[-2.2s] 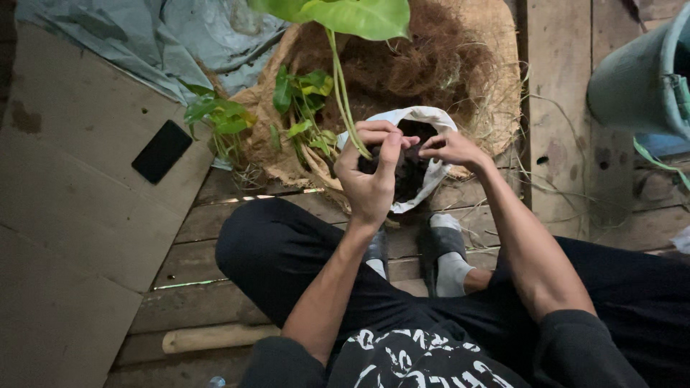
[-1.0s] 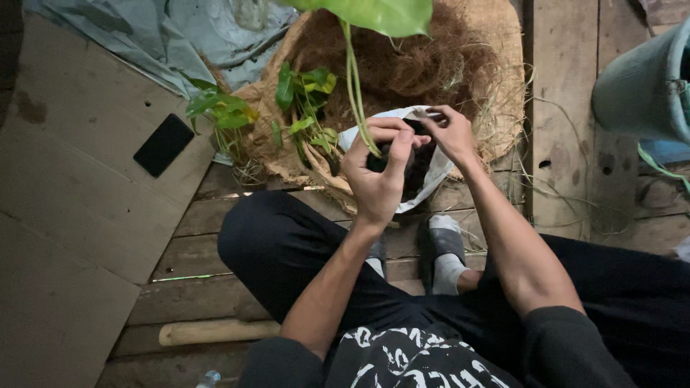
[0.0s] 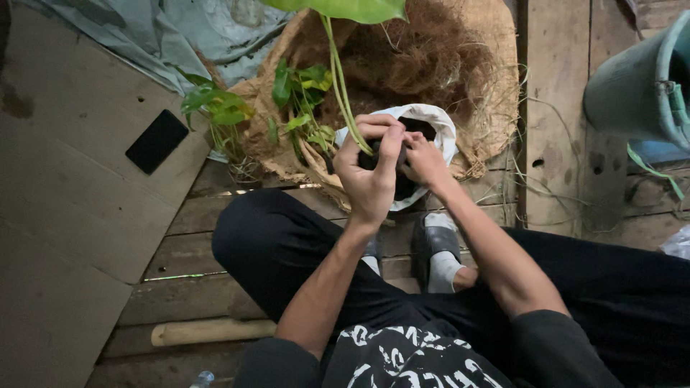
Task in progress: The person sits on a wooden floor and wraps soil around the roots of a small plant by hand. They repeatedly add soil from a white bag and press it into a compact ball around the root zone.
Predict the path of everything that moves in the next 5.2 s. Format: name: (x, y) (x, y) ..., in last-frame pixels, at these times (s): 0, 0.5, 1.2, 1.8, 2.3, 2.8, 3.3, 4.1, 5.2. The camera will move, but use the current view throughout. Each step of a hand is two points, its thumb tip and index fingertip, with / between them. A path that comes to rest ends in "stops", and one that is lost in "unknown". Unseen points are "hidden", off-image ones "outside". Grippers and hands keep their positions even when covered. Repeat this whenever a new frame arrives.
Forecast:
small leafy plant with soil root ball: (367, 150) (386, 148) (387, 145) (386, 144) (400, 147) (394, 128) (387, 115) (347, 118) (419, 124)
small dark soil clump: hidden (430, 127) (452, 114) (417, 140) hidden hidden hidden hidden hidden
left hand: (394, 130)/(396, 139) (379, 130)/(411, 136) (357, 108)/(380, 139) (374, 113)/(383, 143) (410, 123)/(413, 149) (419, 102)/(422, 125) (417, 100)/(421, 109) (361, 95)/(382, 102) (461, 116)/(465, 128)
right hand: (403, 165)/(405, 153) (423, 132)/(423, 116) (466, 121)/(457, 95) (422, 150)/(417, 126) (430, 140)/(423, 117) (430, 120)/(401, 123) (427, 105)/(403, 106) (395, 107)/(369, 92) (467, 122)/(432, 120)

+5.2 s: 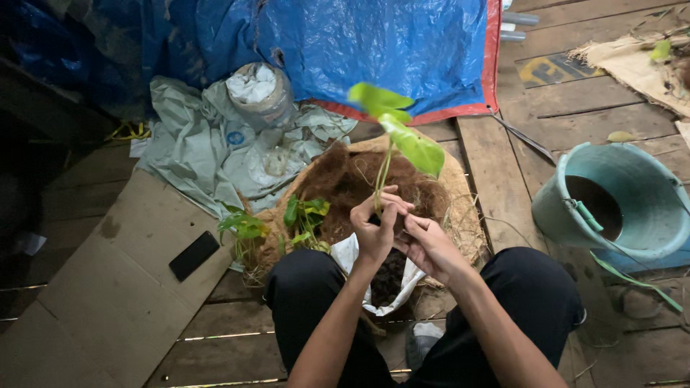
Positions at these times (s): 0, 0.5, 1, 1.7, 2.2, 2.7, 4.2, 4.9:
small leafy plant with soil root ball: (377, 213) (367, 215) (367, 209) (370, 218) (374, 212) (374, 216) (366, 221) (360, 224)
left hand: (394, 201)/(401, 210) (382, 201)/(389, 215) (379, 199)/(379, 192) (376, 203)/(382, 203) (386, 204)/(385, 200) (389, 205)/(388, 202) (372, 208)/(383, 214) (362, 206)/(373, 212)
right hand: (409, 214)/(390, 217) (393, 218)/(377, 220) (389, 214)/(375, 205) (385, 223)/(373, 215) (388, 218)/(381, 204) (396, 215)/(383, 208) (412, 227)/(383, 220) (392, 226)/(374, 228)

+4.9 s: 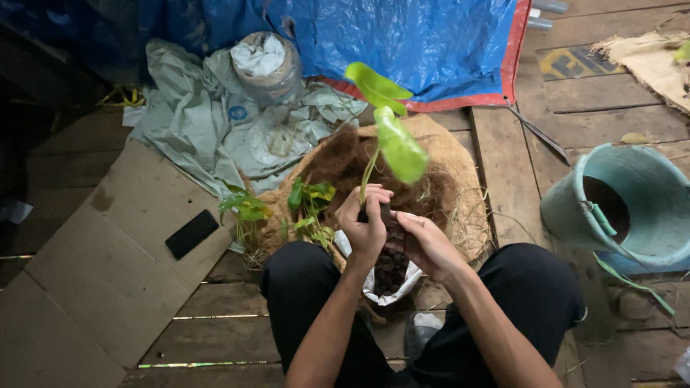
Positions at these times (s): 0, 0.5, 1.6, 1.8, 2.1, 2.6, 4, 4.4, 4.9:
small leafy plant with soil root ball: (368, 209) (384, 199) (381, 217) (379, 215) (394, 221) (386, 225) (379, 228) stops
left hand: (373, 191)/(384, 198) (387, 199)/(380, 175) (370, 193)/(392, 208) (374, 193)/(391, 205) (392, 200)/(406, 210) (383, 206)/(396, 215) (375, 209)/(390, 218) stops
right hand: (400, 213)/(380, 213) (402, 216)/(390, 202) (437, 204)/(421, 207) (433, 212)/(427, 207) (411, 226)/(410, 225) (412, 240)/(412, 240) (396, 248)/(403, 226) (397, 254)/(402, 227) (393, 243)/(405, 239)

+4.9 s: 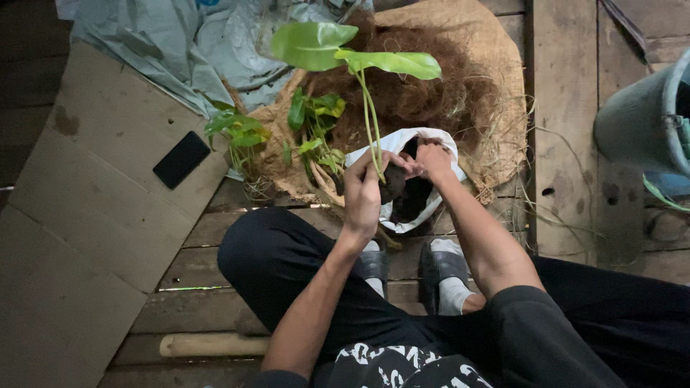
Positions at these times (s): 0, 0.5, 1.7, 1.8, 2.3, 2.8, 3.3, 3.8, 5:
left hand: (383, 154)/(403, 167) (384, 152)/(405, 164) (376, 144)/(400, 158) (377, 146)/(398, 157) (376, 145)/(397, 156) (374, 145)/(394, 154) (372, 146)/(395, 156) (372, 146)/(395, 155) (369, 140)/(394, 152)
right hand: (407, 160)/(421, 155) (413, 160)/(420, 157) (436, 144)/(427, 143) (430, 151)/(426, 147) (430, 142)/(417, 146) (418, 152)/(414, 151) (421, 149)/(416, 149) (424, 155)/(423, 145) (431, 145)/(424, 135)

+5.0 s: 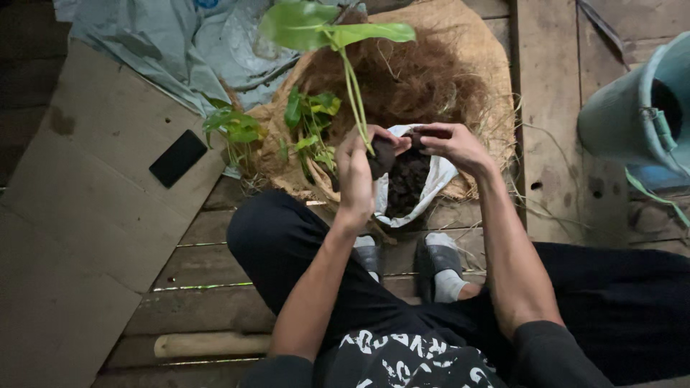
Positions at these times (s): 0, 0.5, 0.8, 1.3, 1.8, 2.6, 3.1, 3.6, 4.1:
small leafy plant with soil root ball: (377, 154) (380, 142) (380, 135) (378, 133) (374, 129) (376, 129) (373, 132) (383, 131) (385, 129)
small dark soil clump: (416, 139) (429, 122) (435, 136) (403, 152) (397, 145) (398, 142) hidden hidden hidden
left hand: (364, 127)/(388, 138) (363, 116)/(389, 127) (360, 107)/(387, 120) (354, 109)/(382, 115) (344, 107)/(374, 110) (343, 106)/(378, 113) (339, 108)/(371, 117) (359, 107)/(385, 117) (361, 106)/(389, 117)
right hand: (424, 139)/(417, 131) (442, 125)/(433, 113) (446, 140)/(436, 123) (414, 153)/(407, 134) (411, 151)/(405, 132) (402, 151)/(403, 131) (400, 148)/(398, 130) (409, 139)/(401, 129) (410, 132)/(401, 126)

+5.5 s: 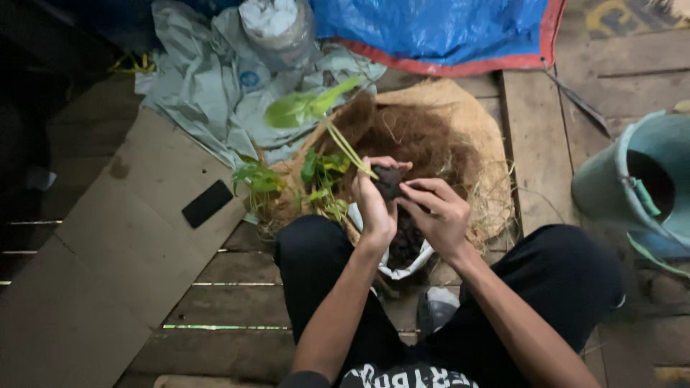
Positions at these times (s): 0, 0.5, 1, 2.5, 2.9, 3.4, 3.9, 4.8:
small leafy plant with soil root ball: (384, 179) (389, 185) (390, 185) (386, 160) (413, 157) (386, 171) (368, 169) (377, 182)
left hand: (362, 161)/(385, 167) (367, 165)/(389, 172) (372, 165)/(391, 175) (360, 138)/(396, 146) (397, 127)/(423, 137) (374, 136)/(393, 164) (360, 142)/(371, 166) (353, 154)/(392, 179)
right hand: (402, 200)/(406, 185) (404, 199)/(408, 184) (411, 193)/(408, 186) (407, 179)/(402, 169) (436, 169)/(429, 166) (405, 177)/(404, 178) (384, 182)/(381, 164) (395, 190)/(394, 172)

